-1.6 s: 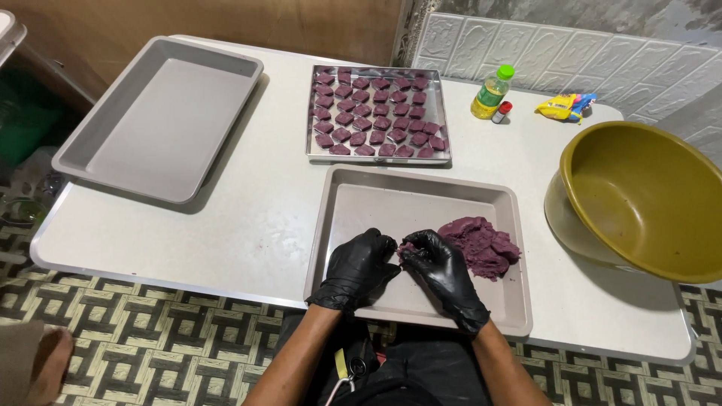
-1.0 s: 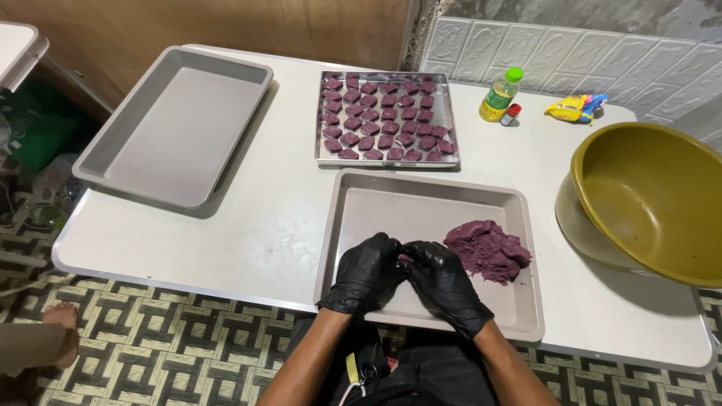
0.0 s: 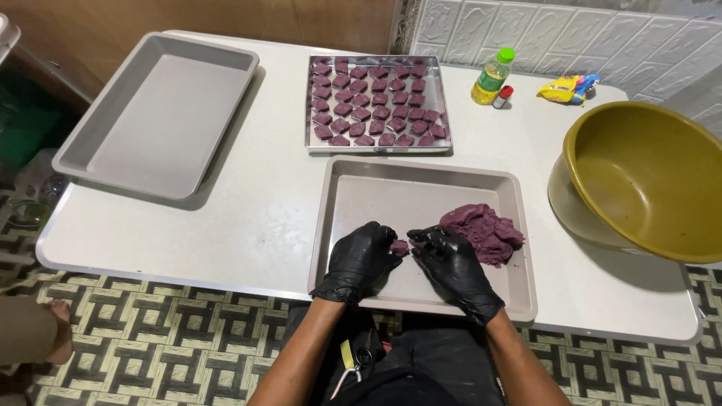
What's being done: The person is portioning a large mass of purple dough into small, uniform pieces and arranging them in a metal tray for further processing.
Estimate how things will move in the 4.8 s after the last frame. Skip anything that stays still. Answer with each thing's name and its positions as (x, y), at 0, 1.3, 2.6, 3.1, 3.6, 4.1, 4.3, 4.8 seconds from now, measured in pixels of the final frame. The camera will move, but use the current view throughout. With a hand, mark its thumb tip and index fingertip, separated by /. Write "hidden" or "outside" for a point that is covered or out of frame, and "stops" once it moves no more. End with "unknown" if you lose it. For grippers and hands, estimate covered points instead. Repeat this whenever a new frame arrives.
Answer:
left hand: (398, 262)/(393, 247) (398, 260)/(394, 246) (395, 250)/(390, 248) (408, 281)/(397, 251) (417, 287)/(396, 248) (421, 293)/(405, 240) (422, 293)/(409, 241) (415, 290)/(405, 246)
right hand: (411, 253)/(409, 246) (405, 250)/(405, 242) (411, 254)/(407, 247) (406, 251)/(403, 247) (414, 257)/(410, 248) (422, 274)/(420, 256) (421, 277)/(417, 259) (419, 273)/(409, 257)

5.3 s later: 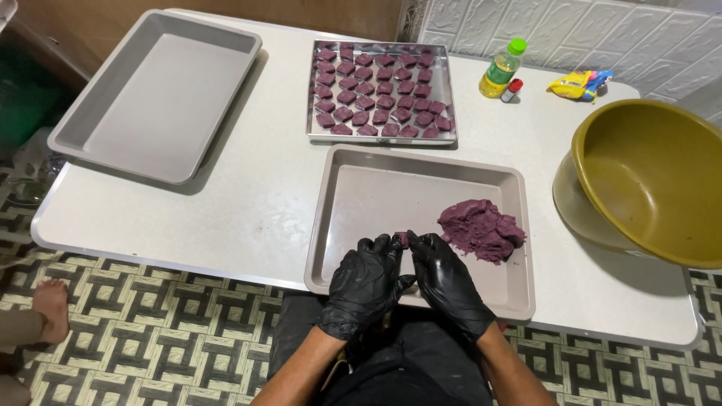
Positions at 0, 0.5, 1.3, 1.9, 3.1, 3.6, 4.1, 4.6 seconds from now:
left hand: (405, 275)/(397, 234) (397, 265)/(395, 233) (399, 249)/(389, 238) (394, 248)/(389, 240) (392, 257)/(387, 240) (390, 256)/(387, 225) (393, 254)/(387, 227) (396, 252)/(389, 225)
right hand: (415, 259)/(407, 244) (413, 245)/(410, 229) (406, 226)/(409, 230) (397, 239)/(402, 236) (404, 229)/(409, 237) (397, 240)/(404, 238) (398, 237)/(404, 237) (399, 232)/(404, 235)

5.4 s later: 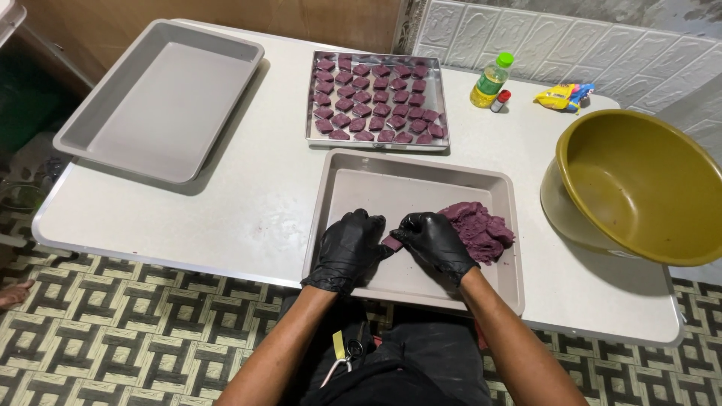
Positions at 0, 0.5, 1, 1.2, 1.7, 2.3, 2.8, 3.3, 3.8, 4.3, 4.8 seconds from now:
left hand: (393, 254)/(387, 224) (391, 254)/(386, 225) (392, 254)/(386, 225) (392, 253)/(385, 224) (391, 254)/(385, 224) (389, 255)/(384, 225) (388, 257)/(385, 224) (389, 256)/(385, 222) (390, 254)/(385, 224) (381, 253)/(377, 248) (381, 250)/(379, 249)
right hand: (398, 234)/(401, 237) (399, 239)/(401, 242) (401, 239)/(402, 240) (402, 234)/(403, 235) (396, 229)/(398, 234) (390, 243)/(397, 237) (390, 242)/(396, 236) (410, 237)/(410, 235) (409, 251)/(407, 241) (395, 257)/(398, 236) (394, 253)/(400, 237)

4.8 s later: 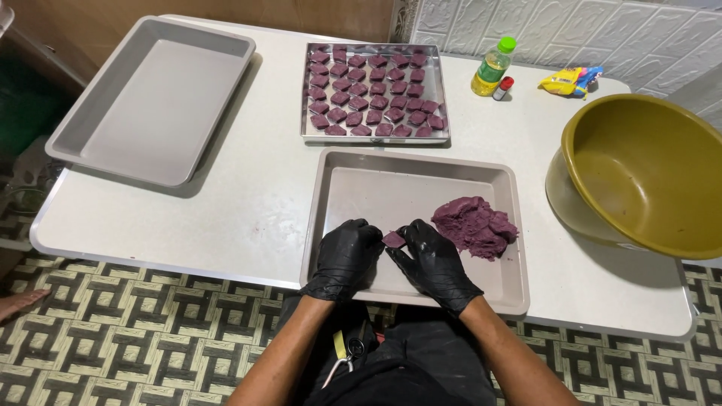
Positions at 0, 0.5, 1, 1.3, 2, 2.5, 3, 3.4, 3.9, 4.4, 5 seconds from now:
small metal diamond cutter: (393, 240) (393, 240) (393, 237) (388, 227) (366, 229) (365, 231) stops
diamond-shaped purple dough piece: (394, 239) (393, 239) (398, 239) (396, 238) (386, 242) (386, 251) (402, 206) (431, 91) (429, 84) (426, 90) (428, 91)
left hand: (380, 249)/(378, 248) (379, 251)/(378, 247) (377, 236)/(378, 231) (385, 223)/(383, 213) (360, 226)/(359, 219) (364, 233)/(363, 222) (365, 236)/(362, 228) (361, 230)/(363, 235) (362, 227)/(366, 230) (360, 229)/(367, 231) (359, 226)/(361, 236)
right hand: (393, 251)/(399, 236) (392, 249)/(398, 236) (389, 246)/(398, 229) (384, 239)/(394, 218) (387, 252)/(387, 233) (385, 258)/(386, 238) (395, 214)/(390, 200) (427, 91)/(426, 89) (431, 84)/(425, 73) (432, 88)/(423, 83) (431, 91)/(427, 72)

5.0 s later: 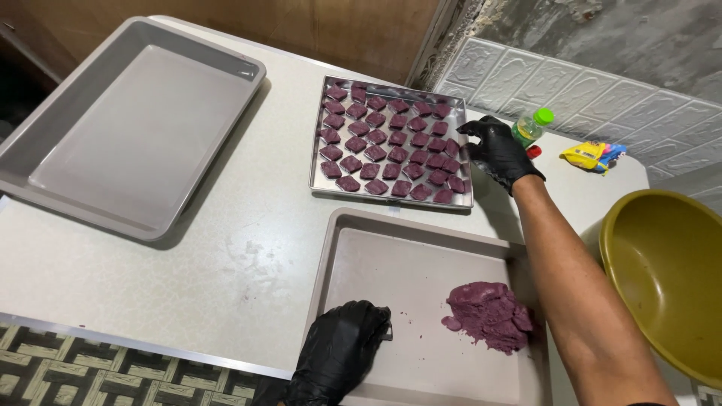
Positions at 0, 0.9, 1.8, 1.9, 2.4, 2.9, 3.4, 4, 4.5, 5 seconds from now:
small metal diamond cutter: (386, 330) (384, 329) (394, 355) (396, 352) (395, 345) (398, 351) (396, 347) (394, 344) stops
left hand: (378, 320)/(379, 332) (376, 324)/(377, 317) (385, 345)/(380, 346) (386, 345)/(380, 345) (387, 344)/(380, 341) (393, 350)/(387, 339) (392, 368)/(393, 340) (389, 361)/(390, 337) (389, 359)/(389, 336) (390, 363)/(385, 342)
right hand: (460, 154)/(457, 133) (417, 339)/(420, 331) (457, 348)/(456, 329) (450, 342)/(452, 326) (450, 362)/(453, 350) (445, 338)/(447, 333) (446, 345)/(446, 336) (444, 356)/(441, 345) (442, 358)/(442, 340) (402, 355)/(401, 353)

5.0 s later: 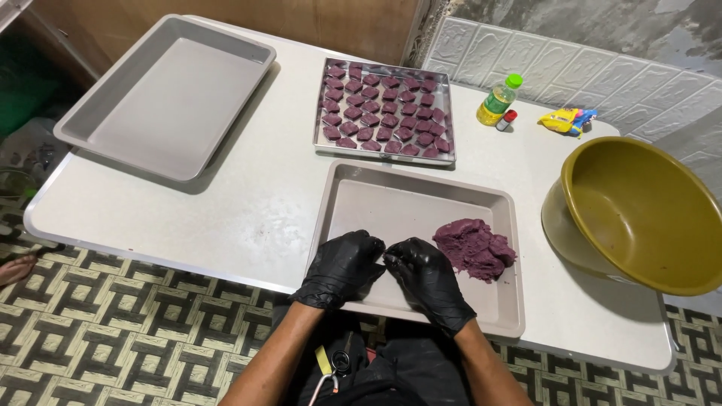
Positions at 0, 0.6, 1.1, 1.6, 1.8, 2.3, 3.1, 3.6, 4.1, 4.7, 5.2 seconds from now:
left hand: (381, 274)/(377, 258) (380, 274)/(375, 259) (381, 272)/(375, 260) (380, 271)/(377, 260) (380, 270)/(377, 258) (383, 257)/(373, 259) (380, 273)/(375, 261) (384, 268)/(378, 258) (396, 275)/(380, 260) (389, 262)/(385, 255) (385, 269)/(382, 263)
right hand: (389, 260)/(388, 257) (388, 258)/(389, 255) (388, 265)/(390, 261) (504, 251)/(516, 235) (492, 255)/(504, 240) (493, 252)/(495, 241) (382, 260)/(384, 242) (393, 269)/(397, 264) (466, 243)/(470, 230) (431, 260)/(433, 253) (409, 264)/(409, 259)

